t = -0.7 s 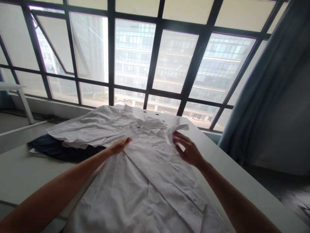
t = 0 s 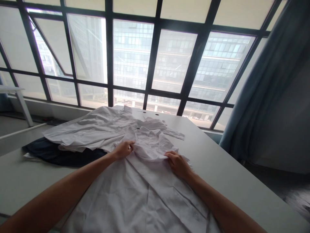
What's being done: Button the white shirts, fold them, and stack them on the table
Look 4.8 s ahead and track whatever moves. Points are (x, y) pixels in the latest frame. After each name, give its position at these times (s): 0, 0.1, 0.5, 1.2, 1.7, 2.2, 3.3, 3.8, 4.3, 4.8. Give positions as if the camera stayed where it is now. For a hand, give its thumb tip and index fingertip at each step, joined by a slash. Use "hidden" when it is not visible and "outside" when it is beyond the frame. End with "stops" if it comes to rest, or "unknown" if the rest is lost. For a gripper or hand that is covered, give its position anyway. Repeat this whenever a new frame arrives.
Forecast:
white long-sleeved shirt: (143, 183) (143, 183) (145, 183) (146, 183) (146, 184) (147, 175) (145, 169) (147, 169) (148, 179) (149, 179)
left hand: (132, 148)/(135, 143) (132, 146)/(133, 147) (127, 151)/(123, 152) (125, 152)/(128, 150) (121, 165)/(129, 162) (123, 175)/(126, 168) (108, 184)/(125, 163) (125, 167)/(129, 157) (130, 170)/(134, 164) (130, 169)/(134, 165)
right hand: (169, 159)/(163, 156) (170, 157)/(164, 154) (175, 154)/(174, 153) (185, 152)/(181, 151) (183, 153)/(180, 152) (165, 144)/(158, 143) (169, 136)/(168, 136) (163, 141)/(164, 137) (144, 195)/(135, 188) (116, 194)/(120, 192)

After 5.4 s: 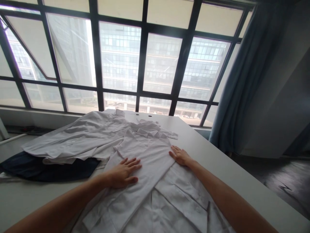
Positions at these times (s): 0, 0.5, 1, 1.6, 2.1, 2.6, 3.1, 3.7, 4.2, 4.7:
white long-sleeved shirt: (149, 181) (149, 183) (149, 186) (152, 187) (165, 189) (165, 189) (165, 188) (159, 188) (154, 190) (156, 191)
left hand: (138, 181)/(143, 167) (125, 158)/(125, 150) (115, 157)/(112, 153) (113, 173)/(106, 172) (152, 182)/(145, 187) (147, 177)/(154, 168) (152, 165)/(152, 163) (145, 186)/(153, 173) (149, 170)/(149, 170) (151, 170)/(150, 165)
right hand: (169, 152)/(169, 147) (172, 151)/(174, 147) (180, 159)/(182, 154) (183, 164)/(186, 164) (183, 167)/(185, 166) (180, 171)/(189, 175) (180, 175)/(185, 175) (173, 179)/(171, 170) (154, 197)/(148, 176) (163, 221)/(159, 202)

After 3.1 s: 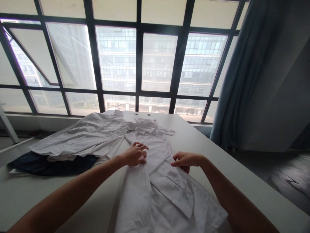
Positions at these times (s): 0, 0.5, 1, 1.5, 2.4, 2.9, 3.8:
white long-sleeved shirt: (156, 180) (151, 180) (146, 182) (148, 182) (148, 179) (148, 176) (146, 164)
left hand: (145, 159)/(145, 158) (138, 178)/(145, 167) (143, 165)/(142, 164) (145, 165)/(144, 160) (146, 156)/(139, 155) (149, 161)/(143, 157) (134, 138)/(134, 141)
right hand: (169, 167)/(176, 167) (163, 171)/(162, 163) (144, 187)/(141, 169) (150, 206)/(149, 192) (144, 216)/(157, 223) unknown

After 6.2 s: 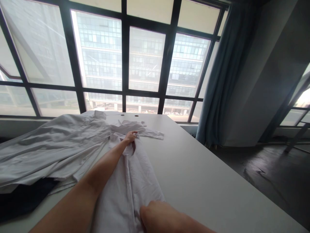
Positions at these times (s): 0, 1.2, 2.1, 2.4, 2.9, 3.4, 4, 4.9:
white long-sleeved shirt: (128, 181) (132, 204) (129, 201) (121, 223) (125, 194) (125, 193) (124, 169) (126, 187)
left hand: (139, 135)/(138, 133) (129, 166)/(128, 153) outside/(118, 218) outside (109, 167)/(107, 172) (107, 169)/(99, 173) (104, 173)/(97, 158) (94, 226)/(105, 177)
right hand: outside/(145, 232) (129, 200)/(127, 180) (157, 215)/(140, 207) (148, 227)/(154, 229) (140, 166)/(143, 170) (143, 166)/(148, 166) (145, 170)/(149, 170) (156, 217)/(149, 176)

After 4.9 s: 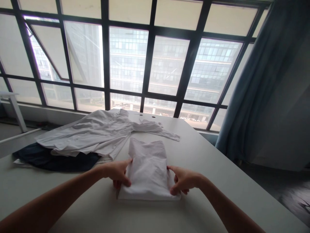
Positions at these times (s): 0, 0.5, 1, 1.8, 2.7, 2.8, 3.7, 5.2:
white long-sleeved shirt: (149, 170) (146, 186) (145, 181) (145, 183) (140, 169) (141, 167) (143, 162) (150, 172)
left hand: (128, 189)/(131, 160) (133, 152)/(127, 146) (131, 147)/(127, 146) (141, 162)/(140, 152) (140, 159)/(138, 150) (147, 172)/(146, 159) (137, 161)/(134, 151) (132, 153)/(131, 146)
right hand: (174, 197)/(167, 168) (159, 154)/(162, 152) (158, 147)/(157, 148) (146, 157)/(148, 147) (141, 166)/(143, 157) (144, 164)/(145, 156) (142, 163)/(145, 155) (152, 156)/(155, 148)

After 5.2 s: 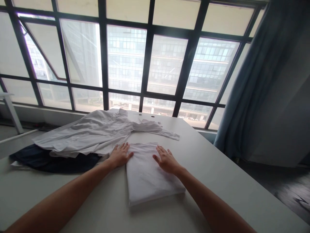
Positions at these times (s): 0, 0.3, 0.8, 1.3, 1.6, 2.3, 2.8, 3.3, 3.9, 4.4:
white long-sleeved shirt: (151, 172) (148, 169) (155, 159) (149, 171) (153, 166) (212, 157) (211, 154) stops
left hand: (133, 153)/(131, 146) (154, 183)/(154, 165) (143, 170)/(143, 158) (134, 157)/(134, 150) (133, 156)/(132, 149) (129, 154)/(128, 148) (119, 148)/(116, 143) (109, 142)/(106, 138) (100, 140)/(98, 141) (99, 136)/(98, 137)
right hand: (153, 156)/(155, 148) (150, 162)/(148, 154) (160, 153)/(163, 148) (144, 165)/(146, 156) (149, 165)/(148, 155) (193, 155)/(194, 151) (182, 152)/(181, 151) (169, 161)/(168, 156) stops

